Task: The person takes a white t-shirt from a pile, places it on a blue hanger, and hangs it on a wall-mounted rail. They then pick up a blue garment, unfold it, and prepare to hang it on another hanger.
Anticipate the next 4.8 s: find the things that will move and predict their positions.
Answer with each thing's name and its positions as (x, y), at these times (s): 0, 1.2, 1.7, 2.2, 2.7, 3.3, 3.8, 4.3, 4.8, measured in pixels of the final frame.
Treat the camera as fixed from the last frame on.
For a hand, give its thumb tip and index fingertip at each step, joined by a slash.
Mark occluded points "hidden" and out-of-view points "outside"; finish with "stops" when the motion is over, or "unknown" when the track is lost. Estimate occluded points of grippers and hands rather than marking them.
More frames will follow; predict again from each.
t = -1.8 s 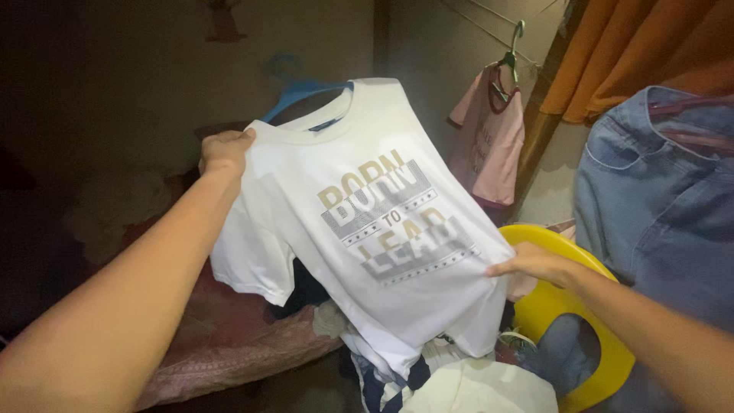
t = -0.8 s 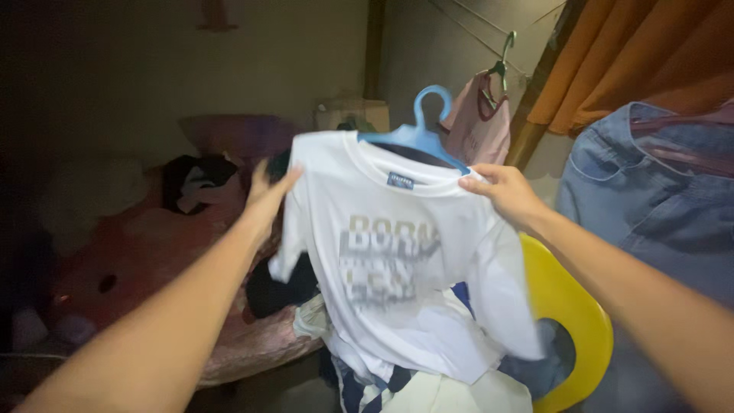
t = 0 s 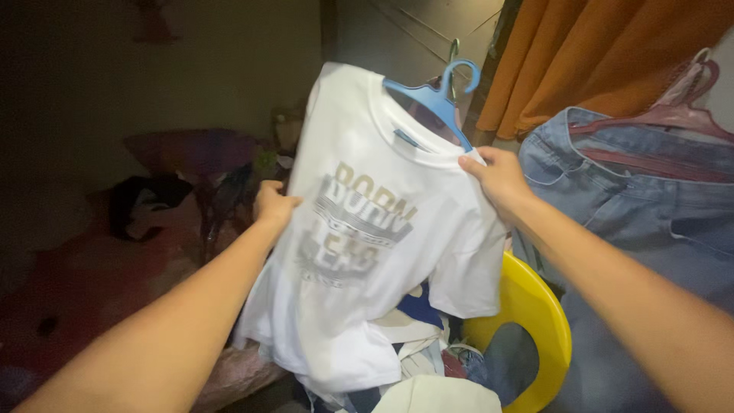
white printed t-shirt: (361, 229) (362, 154) (390, 150) (389, 140) (409, 142) (403, 122) (396, 126) (422, 138) (422, 138)
blue plastic hanger: (436, 99) (385, 65) (413, 75) (410, 65) (410, 82) (420, 59) (419, 66) (429, 76) (429, 76)
left hand: (300, 199)/(282, 186) (401, 110)/(403, 126) (404, 204)/(396, 210) (367, 155)/(371, 147) (373, 173)/(372, 164) (377, 157)/(379, 150) (381, 166)/(383, 161) (387, 246)/(392, 243) (408, 306)/(402, 281)
right hand: (462, 162)/(460, 160) (415, 120)/(418, 127) (434, 118)/(440, 117) (441, 107)/(440, 114) (439, 112)/(449, 118) (437, 99)/(442, 104) (426, 126)/(438, 121) (448, 241)/(446, 245) (434, 311)/(432, 309)

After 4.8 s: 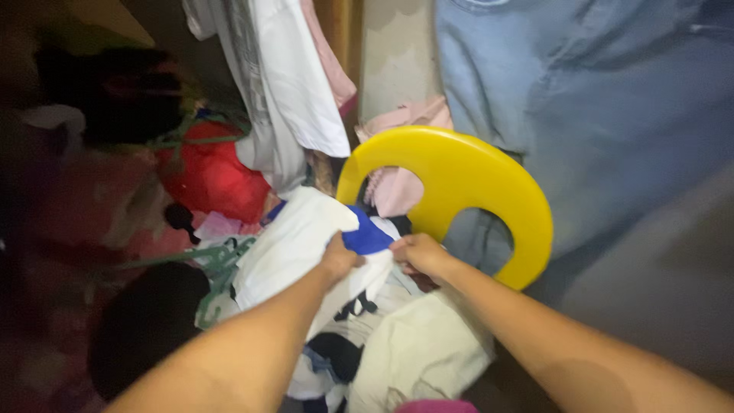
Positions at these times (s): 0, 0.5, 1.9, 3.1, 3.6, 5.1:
royal blue garment: (367, 235) (364, 237) (339, 320) outside (249, 311) (201, 398)
left hand: (362, 258)/(340, 230) (363, 246)/(370, 247) (264, 171)/(284, 180) (247, 247)/(245, 224) (121, 312)/(139, 287) (168, 226)/(216, 221)
right hand: (395, 256)/(390, 251) (379, 261)/(372, 238) (357, 193)/(360, 175) (273, 210)/(257, 214) (284, 140)/(271, 166) (267, 280)/(230, 241)

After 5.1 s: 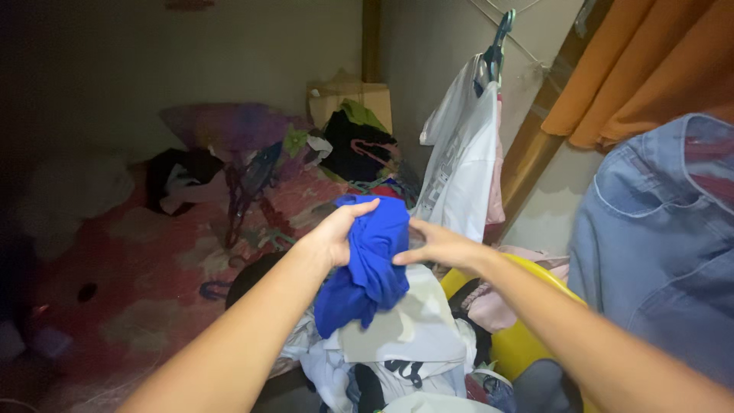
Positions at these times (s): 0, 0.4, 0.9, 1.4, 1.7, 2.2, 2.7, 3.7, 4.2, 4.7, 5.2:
royal blue garment: (367, 264) (380, 273) (387, 251) (359, 260) (364, 265) (358, 255) (376, 258) (380, 263) (404, 279) (416, 279) (407, 265)
left hand: (376, 200)/(394, 213) (357, 277)/(349, 267) (347, 219)/(357, 217) (356, 252)/(368, 237) (348, 232)/(363, 224) (343, 226)/(350, 223) (344, 264)/(352, 256) (351, 216)/(366, 224) (389, 258)/(389, 253) (350, 254)/(352, 254) (407, 221)/(418, 226)
right hand: (399, 256)/(391, 228) (413, 231)/(401, 231) (420, 212)/(415, 212) (386, 217)/(371, 223) (386, 212)/(384, 237) (410, 209)/(406, 214) (454, 199)/(454, 194) (427, 217)/(422, 217) (453, 226)/(444, 229) (506, 227)/(495, 226) (460, 249)/(456, 238)

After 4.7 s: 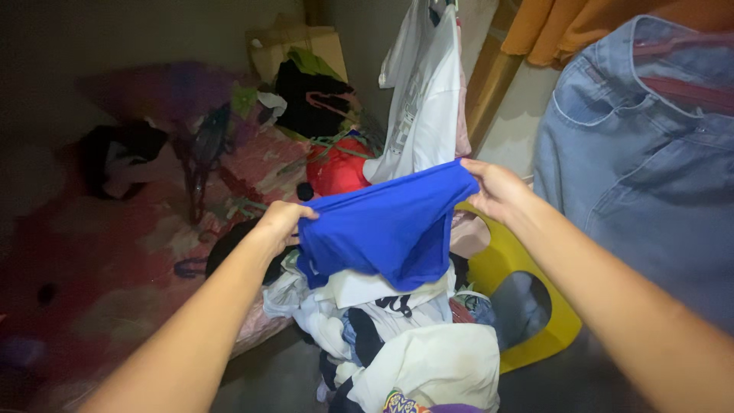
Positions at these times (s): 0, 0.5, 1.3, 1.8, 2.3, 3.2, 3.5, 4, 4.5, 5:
royal blue garment: (384, 229) (372, 217) (384, 188) (384, 230) (379, 237) (373, 201) (354, 201) (376, 170) (370, 258) (345, 278)
left hand: (314, 216)/(317, 216) (365, 171)/(376, 176) (309, 228)/(303, 195) (334, 237)/(320, 230) (352, 190)/(339, 188) (289, 172)/(295, 181) (281, 157)/(287, 159) (267, 137)/(264, 111) (281, 286)/(287, 289) (383, 235)/(389, 234)
right hand: (464, 164)/(454, 164) (421, 192)/(417, 183) (476, 154)/(475, 153) (448, 151)/(441, 154) (395, 187)/(392, 186) (487, 135)/(487, 145) (492, 127)/(479, 129) (491, 138)/(494, 119) (478, 268)/(475, 269) (387, 235)/(371, 228)

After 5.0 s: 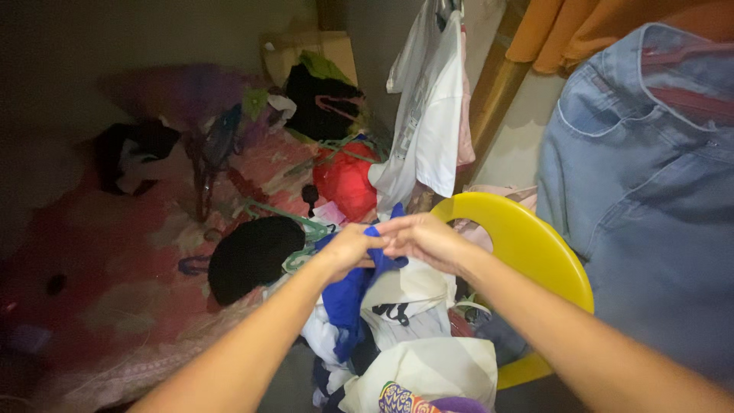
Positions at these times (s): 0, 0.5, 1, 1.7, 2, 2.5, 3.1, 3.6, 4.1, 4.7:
royal blue garment: (350, 281) (351, 237) (393, 255) (424, 256) (391, 236) (375, 232) (378, 225) (370, 190) (377, 261) (382, 269)
left hand: (390, 240)/(396, 238) (336, 141)/(356, 129) (290, 174)/(292, 181) (372, 235)/(381, 225) (393, 223)/(395, 210) (345, 183)/(354, 196) (279, 236)/(278, 226) (270, 150)/(278, 144) (276, 264)/(281, 256) (321, 242)/(332, 250)
right hand: (393, 240)/(378, 232) (376, 248)/(371, 213) (396, 250)/(397, 247) (415, 204)/(404, 209) (410, 182)/(395, 185) (414, 174)/(401, 182) (469, 139)/(458, 138) (481, 150)/(467, 142) (479, 252)/(468, 253) (436, 252)/(441, 257)

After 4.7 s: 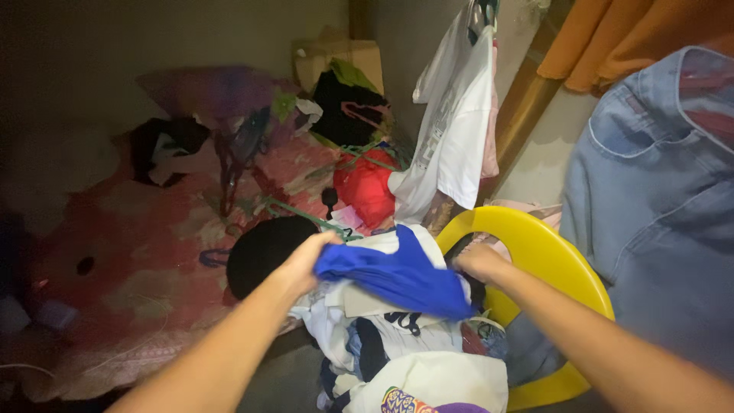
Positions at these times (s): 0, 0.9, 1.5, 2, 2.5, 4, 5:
royal blue garment: (396, 273) (420, 261) (418, 251) (407, 240) (405, 216) (324, 235) (367, 228)
left hand: (338, 241)/(348, 250) (361, 218)/(362, 213) (410, 246)/(401, 241) (377, 196)/(374, 202) (343, 174)/(349, 172) (266, 208)/(266, 221) (325, 194)/(328, 196)
right hand: (451, 260)/(455, 266) (432, 229)/(409, 206) (429, 207)/(406, 191) (432, 185)/(423, 195) (450, 174)/(438, 171) (396, 165)/(387, 160) (461, 160)/(447, 165)

